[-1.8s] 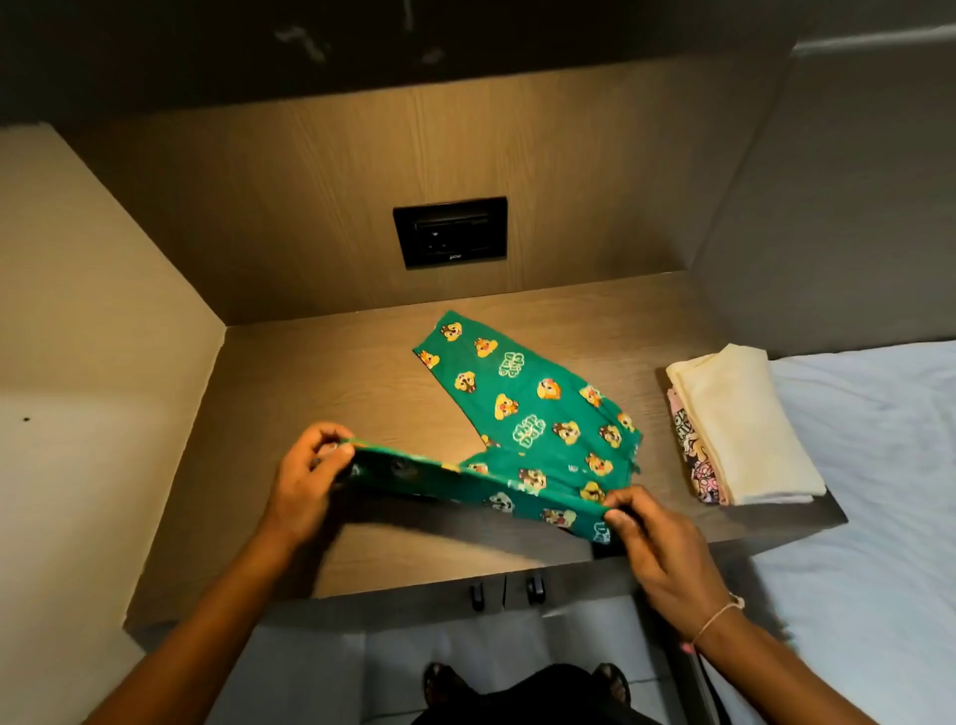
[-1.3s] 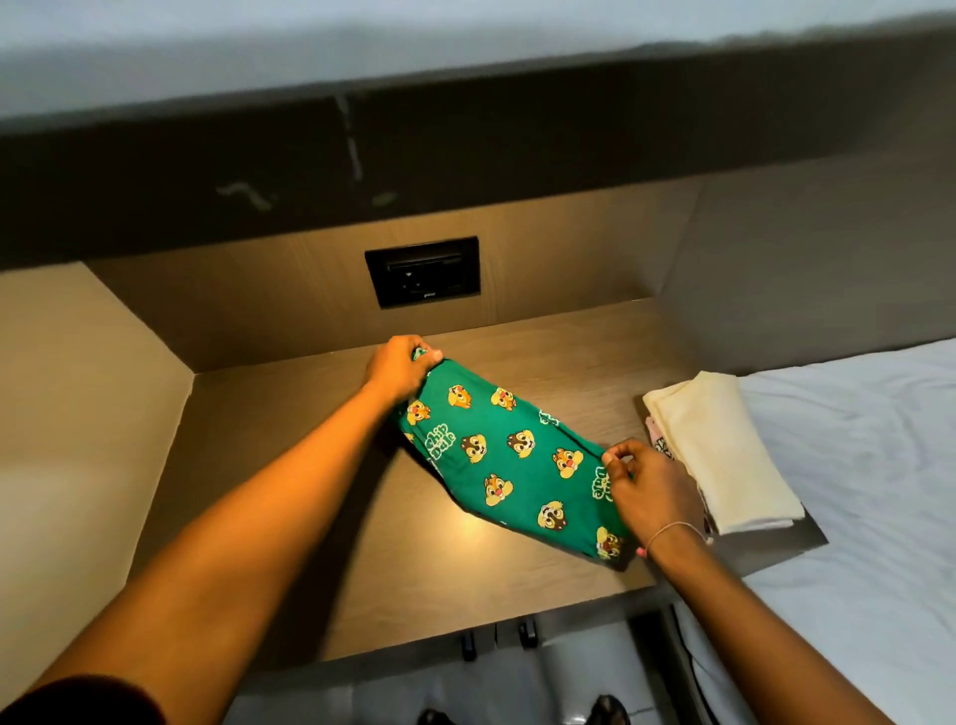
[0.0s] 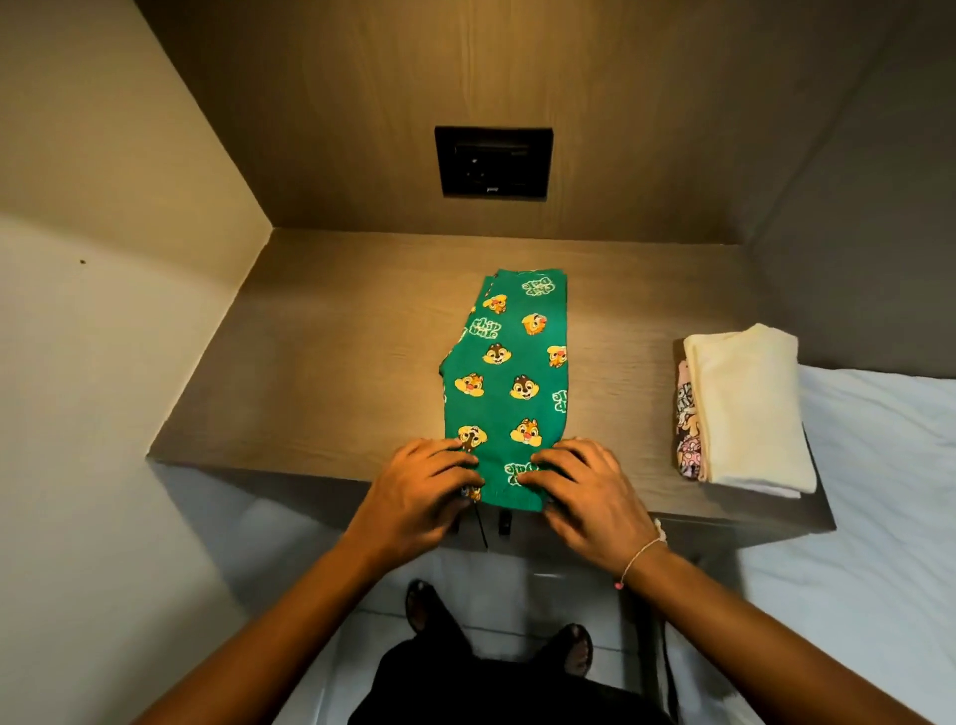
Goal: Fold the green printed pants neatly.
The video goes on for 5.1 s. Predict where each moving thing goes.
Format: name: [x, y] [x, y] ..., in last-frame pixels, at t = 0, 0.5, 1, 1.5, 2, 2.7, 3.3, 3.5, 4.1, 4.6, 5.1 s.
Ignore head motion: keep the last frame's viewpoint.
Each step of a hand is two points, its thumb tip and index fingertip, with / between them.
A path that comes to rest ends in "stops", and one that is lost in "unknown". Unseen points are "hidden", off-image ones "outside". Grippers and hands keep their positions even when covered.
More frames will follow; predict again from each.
green printed pants: [509, 386] [516, 403] [515, 390] [535, 387] [763, 389] [736, 398] [756, 392] [730, 373] [519, 382] [517, 390] hidden
stack of folded cream and pink clothes: [745, 411] [745, 411] [745, 411] [745, 411] [745, 411] [745, 411] [735, 468] [718, 459] [519, 464] [511, 503] hidden
left hand: [472, 504]/[480, 478] [486, 378]/[482, 367] [494, 381]/[457, 365] [507, 384]/[495, 311] [727, 386]/[733, 312] [724, 404]/[694, 346] [747, 390]/[731, 323] [716, 368]/[717, 298] [497, 390]/[492, 335] [489, 406]/[485, 336] unknown
right hand: [541, 507]/[524, 473] [553, 399]/[557, 379] [535, 387]/[565, 368] [570, 392]/[574, 338] [830, 395]/[837, 334] [778, 408]/[814, 368] [780, 415]/[828, 388] [759, 396]/[787, 377] [541, 387]/[558, 334] [555, 401]/[563, 342] unknown

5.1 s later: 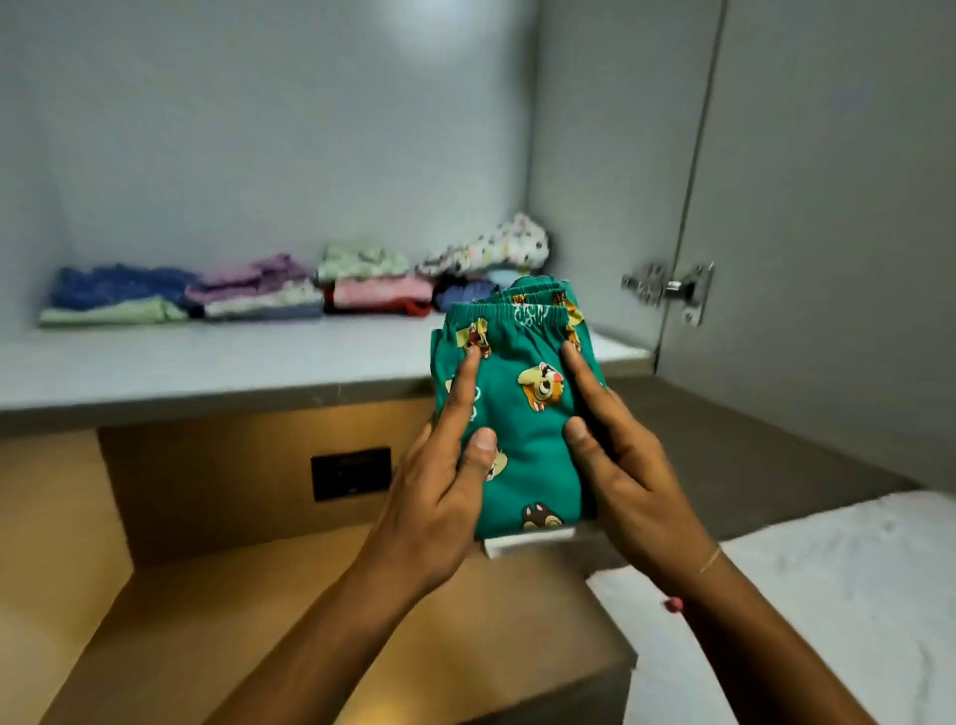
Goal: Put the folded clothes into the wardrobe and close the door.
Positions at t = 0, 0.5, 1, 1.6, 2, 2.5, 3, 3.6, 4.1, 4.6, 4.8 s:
green printed pants: [520, 411] [523, 272] [516, 301] [515, 299] [504, 305] stops
stack of folded cream and pink clothes: [529, 541] [552, 317] [533, 330] [540, 325] [535, 324] stops
left hand: [491, 426]/[475, 349] [517, 267]/[512, 228] [450, 321]/[426, 308] [443, 310]/[436, 309] [307, 242]/[269, 199] unknown
right hand: [568, 419]/[565, 352] [556, 259]/[550, 229] [517, 295]/[513, 287] [531, 277]/[529, 265] [484, 257]/[486, 198] unknown

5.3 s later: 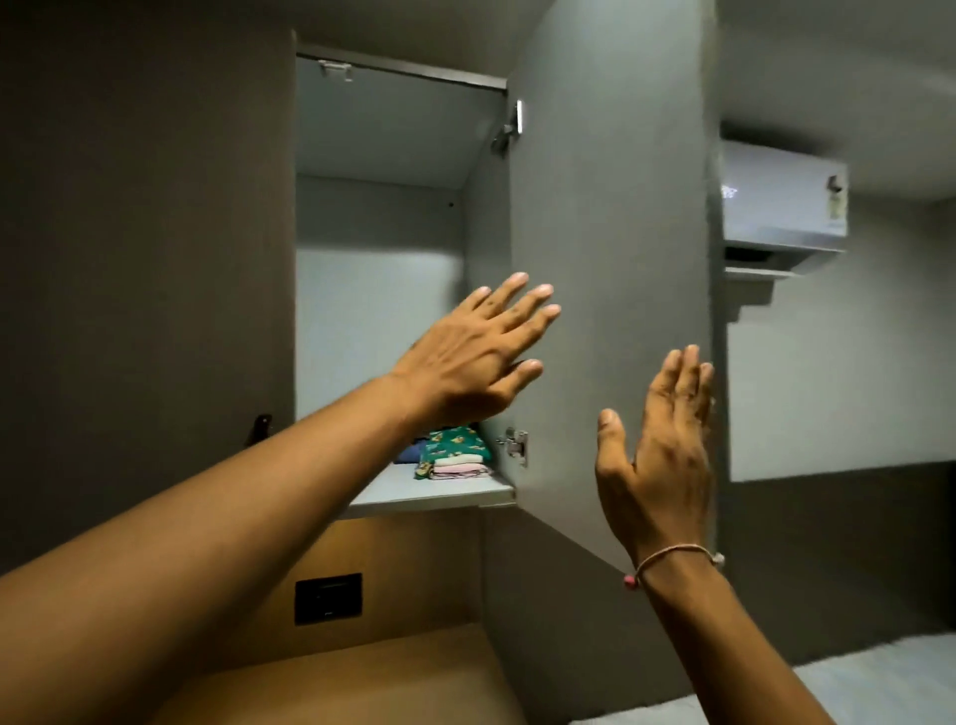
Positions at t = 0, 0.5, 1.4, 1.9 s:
brown wooden wardrobe door: [615, 277] [582, 280] [444, 306] [470, 293]
left hand: [539, 359]/[553, 298] [704, 309]/[736, 256] [222, 400]/[215, 361] [217, 428]/[205, 382]
right hand: [611, 411]/[682, 349] [715, 394]/[734, 336] [338, 428]/[342, 379] [335, 430]/[344, 382]

